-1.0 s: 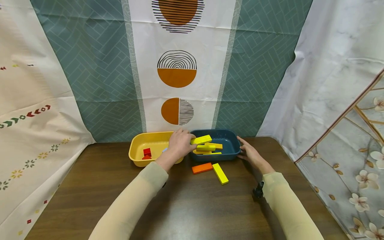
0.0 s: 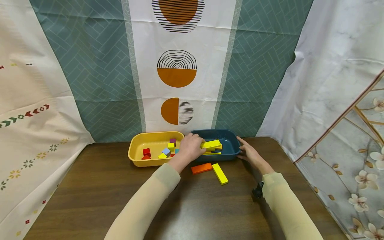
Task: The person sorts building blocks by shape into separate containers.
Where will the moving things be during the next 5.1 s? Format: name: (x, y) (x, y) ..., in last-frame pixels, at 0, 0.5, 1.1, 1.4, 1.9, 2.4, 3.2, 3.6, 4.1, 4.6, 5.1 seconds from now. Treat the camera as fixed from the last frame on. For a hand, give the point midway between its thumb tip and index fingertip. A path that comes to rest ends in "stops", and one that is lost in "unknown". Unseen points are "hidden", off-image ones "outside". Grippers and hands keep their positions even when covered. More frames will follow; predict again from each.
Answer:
yellow rectangular block: (210, 144) (202, 153) stops
yellow rectangular block: (220, 174) (220, 174) (220, 174) (220, 174) (220, 174) (220, 174) (223, 179) (225, 177) (226, 173) (225, 169) (222, 158)
left hand: (204, 146) (204, 144) (213, 153) (217, 159) (221, 176) (224, 182) (224, 182) (227, 180) (228, 175) (229, 167) (224, 155)

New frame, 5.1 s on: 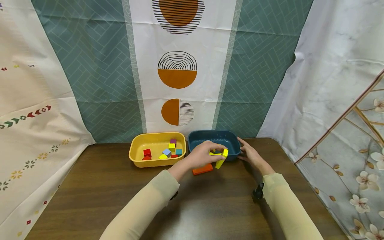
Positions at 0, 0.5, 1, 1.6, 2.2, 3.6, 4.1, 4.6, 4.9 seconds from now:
yellow rectangular block: (222, 159) (214, 147) (210, 140) (208, 139) (210, 141) (227, 151) stops
left hand: (225, 155) (217, 143) (212, 136) (210, 136) (211, 139) (210, 139) (208, 138) (203, 137) (197, 137)

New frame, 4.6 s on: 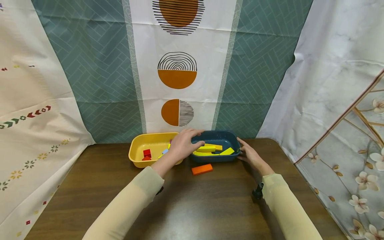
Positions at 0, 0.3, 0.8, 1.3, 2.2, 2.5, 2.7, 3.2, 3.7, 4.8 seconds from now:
orange rectangular block: (202, 169) (202, 169) (202, 169) (202, 169) (202, 169) (202, 169) (202, 169) (203, 170) (204, 171) (210, 154)
left hand: (202, 137) (197, 138) (193, 152) (193, 168) (194, 172) (195, 172) (195, 172) (196, 174) (197, 174) (202, 157)

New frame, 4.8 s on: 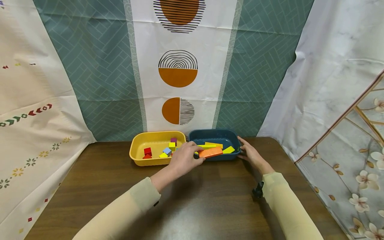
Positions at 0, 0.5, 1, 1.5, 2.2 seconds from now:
orange rectangular block: (211, 153) (212, 138) (214, 135) (216, 139) (215, 150)
left hand: (203, 155) (204, 142) (206, 139) (208, 142) (210, 142)

